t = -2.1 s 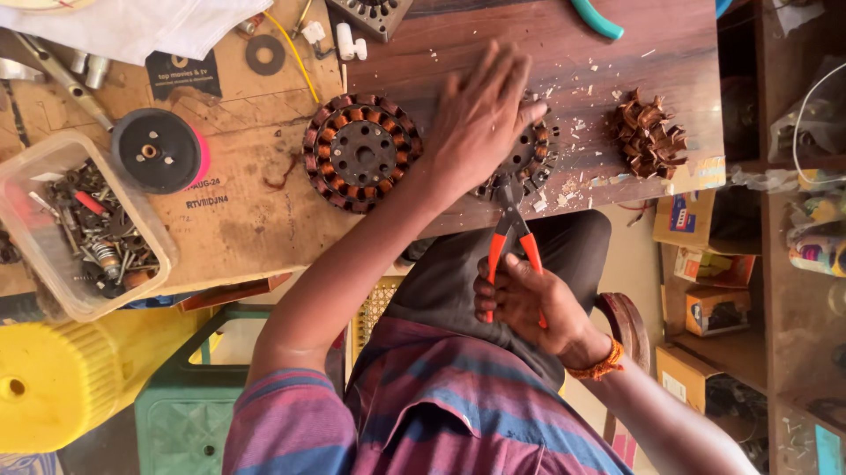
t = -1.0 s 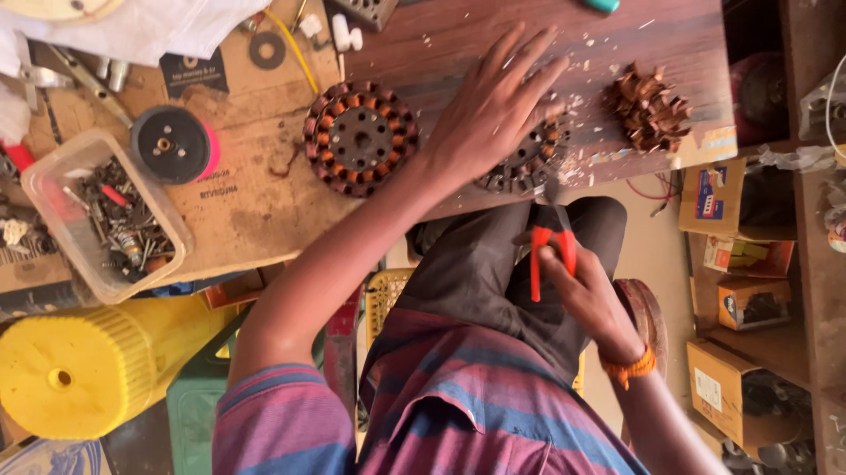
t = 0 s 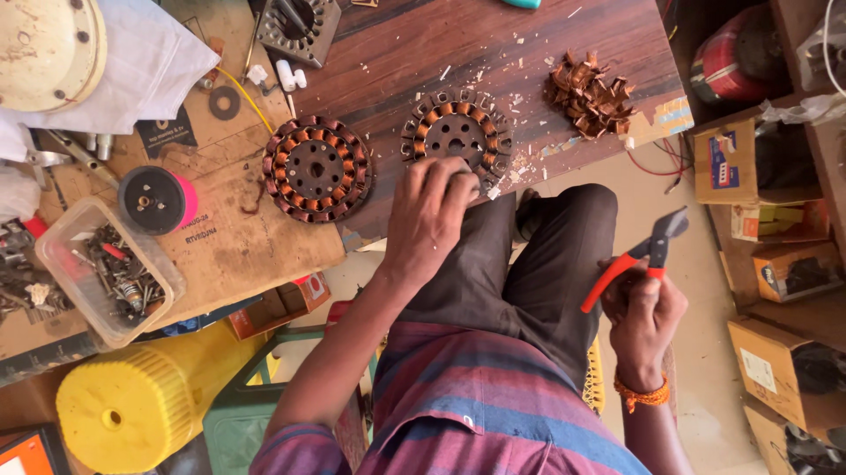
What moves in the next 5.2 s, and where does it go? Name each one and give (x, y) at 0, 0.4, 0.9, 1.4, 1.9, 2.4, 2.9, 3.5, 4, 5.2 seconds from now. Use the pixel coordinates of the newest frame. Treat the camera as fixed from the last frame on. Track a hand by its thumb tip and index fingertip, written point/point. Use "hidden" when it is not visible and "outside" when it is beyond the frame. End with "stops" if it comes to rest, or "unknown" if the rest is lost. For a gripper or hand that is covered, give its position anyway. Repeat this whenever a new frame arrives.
red-handled cutting pliers: (646, 257) (636, 304) (653, 318) (566, 278) (451, 252) (418, 231) (413, 206) (410, 205) (417, 208) (444, 218)
motor stator with bare outer slots and inner copper coils: (456, 142) (453, 153) (445, 156) (445, 156) (445, 156) (431, 160) (417, 144) (369, 134) (369, 134) (396, 138)
left hand: (473, 192)/(469, 180) (451, 205)/(448, 181) (499, 273)/(496, 271) (529, 304)/(541, 324) (384, 259)/(372, 249) (399, 116)/(402, 112) (397, 97)/(400, 86) (361, 182)/(353, 182) (417, 281)/(400, 288) (420, 77)/(413, 47)
right hand: (654, 273)/(611, 264) (647, 333)/(608, 304) (672, 345)/(618, 321) (576, 293)/(567, 277) (478, 275)/(476, 255) (444, 249)/(440, 230) (437, 222)/(436, 201) (441, 221)/(421, 202) (427, 230)/(403, 240) (435, 232)/(448, 234)

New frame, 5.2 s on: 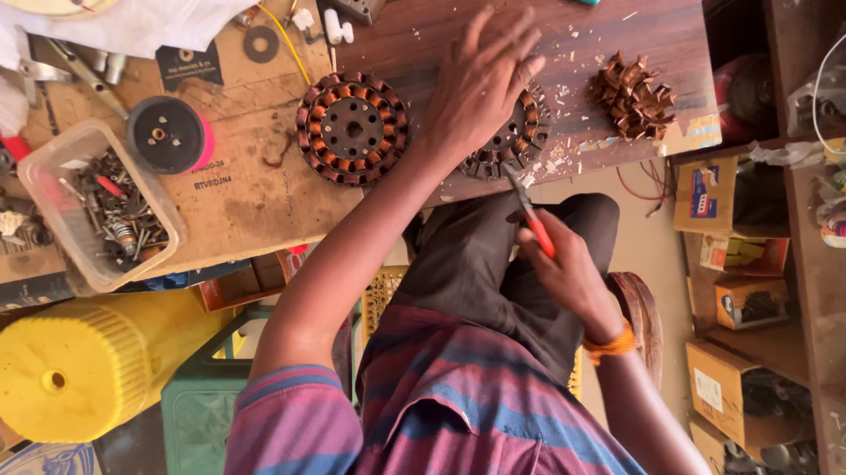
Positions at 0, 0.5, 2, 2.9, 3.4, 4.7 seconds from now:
red-handled cutting pliers: (530, 216) (600, 214) (473, 224) (420, 192) (426, 209) (472, 248)
motor stator with bare outer slots and inner copper coils: (497, 125) (491, 121) (463, 151) (476, 112) stops
left hand: (548, 63)/(536, 30) (557, 253)/(582, 265) (487, 107)/(488, 104) (403, 268)/(401, 263) (412, 281)/(420, 255) (467, 97)/(475, 78)
right hand: (523, 230)/(529, 234) (611, 231)/(614, 202) (491, 245)/(485, 211) (475, 219)/(471, 185) (444, 228)/(416, 250) (472, 275)/(456, 283)

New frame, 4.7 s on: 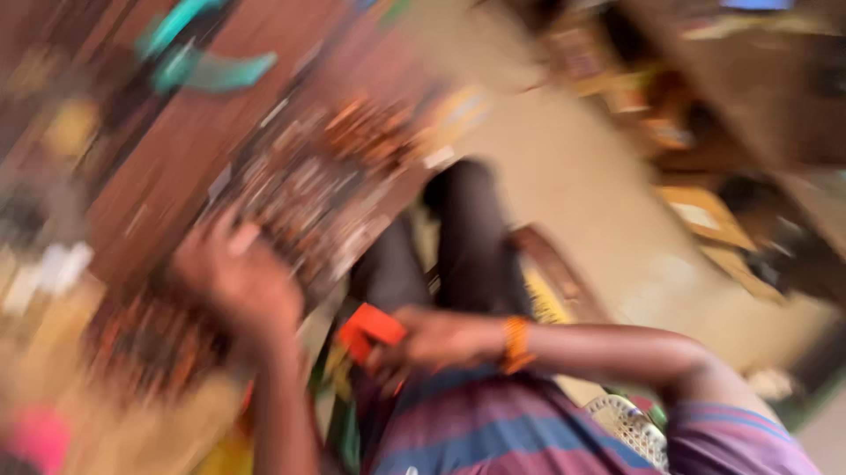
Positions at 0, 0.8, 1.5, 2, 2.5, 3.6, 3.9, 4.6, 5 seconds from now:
red-handled cutting pliers: (364, 330) (375, 296) (398, 280) (429, 279) (425, 256) (405, 274) (384, 272) (375, 275) (375, 262)
motor stator with bare outer slots and inner copper coils: (284, 231) (290, 235) (291, 233) (278, 253) (279, 244) (279, 244) (284, 234) (300, 230) (298, 228)
left hand: (245, 234)/(237, 215) (274, 226)/(249, 191) (288, 240)/(264, 183) (239, 259)/(236, 222) (436, 322)/(428, 277) (332, 310)/(329, 307) (273, 202)/(245, 189) (300, 193)/(279, 169) (301, 177)/(280, 157)
right hand: (376, 359)/(372, 368) (390, 329)/(368, 327) (410, 320)/(400, 307) (433, 308)/(407, 319) (470, 262)/(438, 262) (440, 276)/(427, 262) (419, 277)/(407, 265) (407, 273)/(407, 241) (414, 268)/(401, 243)

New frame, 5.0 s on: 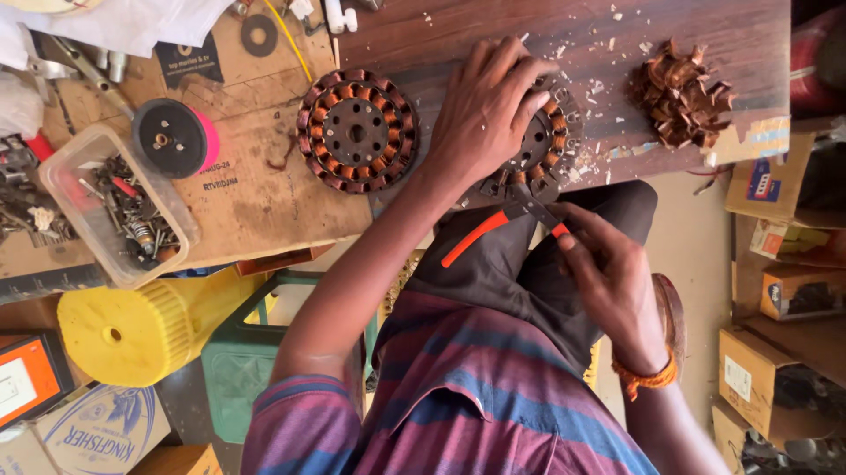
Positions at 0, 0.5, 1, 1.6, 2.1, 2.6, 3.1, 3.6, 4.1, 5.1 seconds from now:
red-handled cutting pliers: (527, 212) (521, 198) (519, 194) (519, 217) (530, 216) (534, 220) (546, 218) (583, 214) (551, 205) (537, 194)
motor stator with bare outer slots and inner copper coils: (518, 135) (510, 109) (510, 109) (520, 120) (520, 122) (529, 122) (529, 122) (527, 124) (529, 127) (521, 110)
left hand: (545, 95)/(549, 64) (479, 256)/(458, 257) (512, 252)/(499, 236) (557, 72)/(542, 13) (563, 64)/(558, 13) (514, 254)/(507, 248) (533, 224)/(537, 251) (546, 142)/(513, 115) (572, 112)/(577, 68) (488, 244)/(463, 232)
right hand: (563, 242)/(560, 213) (554, 250)/(551, 200) (529, 224)/(488, 232) (504, 251)/(500, 273) (524, 252)/(499, 266) (546, 240)/(551, 214) (560, 244)/(566, 213) (619, 244)/(612, 220) (591, 231)/(583, 201) (566, 249)/(560, 200)

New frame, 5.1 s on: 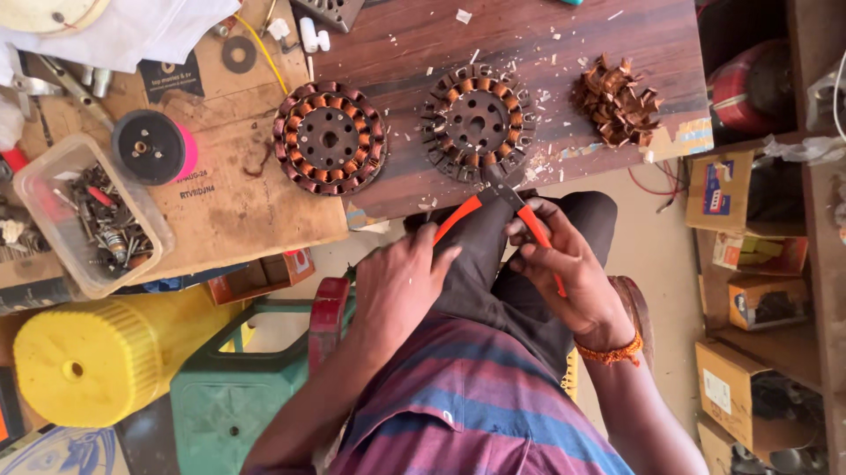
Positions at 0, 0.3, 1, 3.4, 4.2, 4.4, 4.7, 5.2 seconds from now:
red-handled cutting pliers: (498, 198) (511, 198) (494, 201) (491, 207) (486, 210) (493, 210) (494, 211) (484, 225)
motor stator with bare outer slots and inner copper coils: (477, 123) (477, 123) (481, 114) hidden (463, 131) (463, 131) (463, 131) (467, 138)
left hand: (455, 246)/(432, 237) (486, 288)/(478, 282) (518, 57)/(483, 28) unknown
right hand: (527, 246)/(520, 204) (527, 235)/(529, 195) (493, 233)/(475, 251) (530, 222)/(532, 197) (519, 252)/(509, 207) (513, 240)/(510, 213) (513, 238)/(470, 255) (484, 256)/(465, 270)

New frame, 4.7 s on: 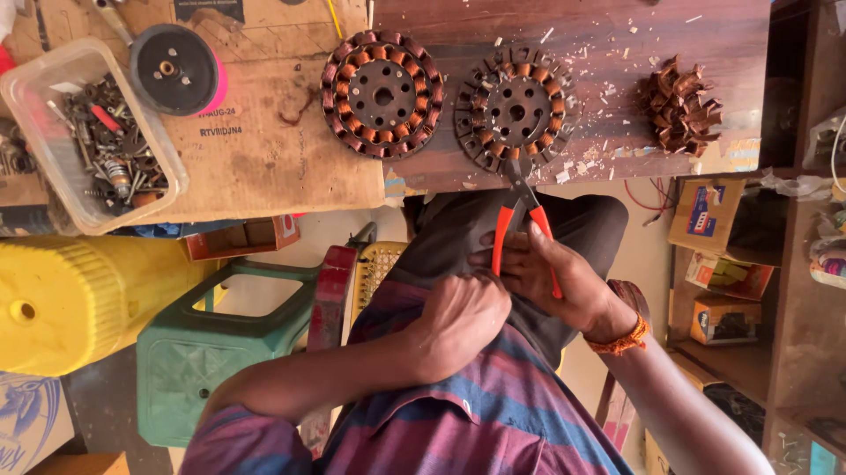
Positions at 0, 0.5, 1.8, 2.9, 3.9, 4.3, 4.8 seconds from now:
red-handled cutting pliers: (521, 202) (515, 214) (604, 246) (525, 208) (525, 192) (543, 192) (543, 221)
motor stator with bare outer slots and inner copper coils: (516, 112) (506, 123) (510, 129) (505, 135) (510, 112) stops
left hand: (489, 300)/(484, 299) (578, 64)/(556, 35) (542, 251)/(586, 266) (544, 85)/(527, 68) (468, 232)/(440, 223) (526, 290)/(508, 296) (549, 183)/(542, 161)
right hand: (539, 231)/(490, 242) (511, 245)/(487, 257) (621, 255)/(636, 225) (561, 230)/(572, 191) (572, 234)/(550, 196) (574, 216)/(565, 192) (539, 247)/(510, 256)

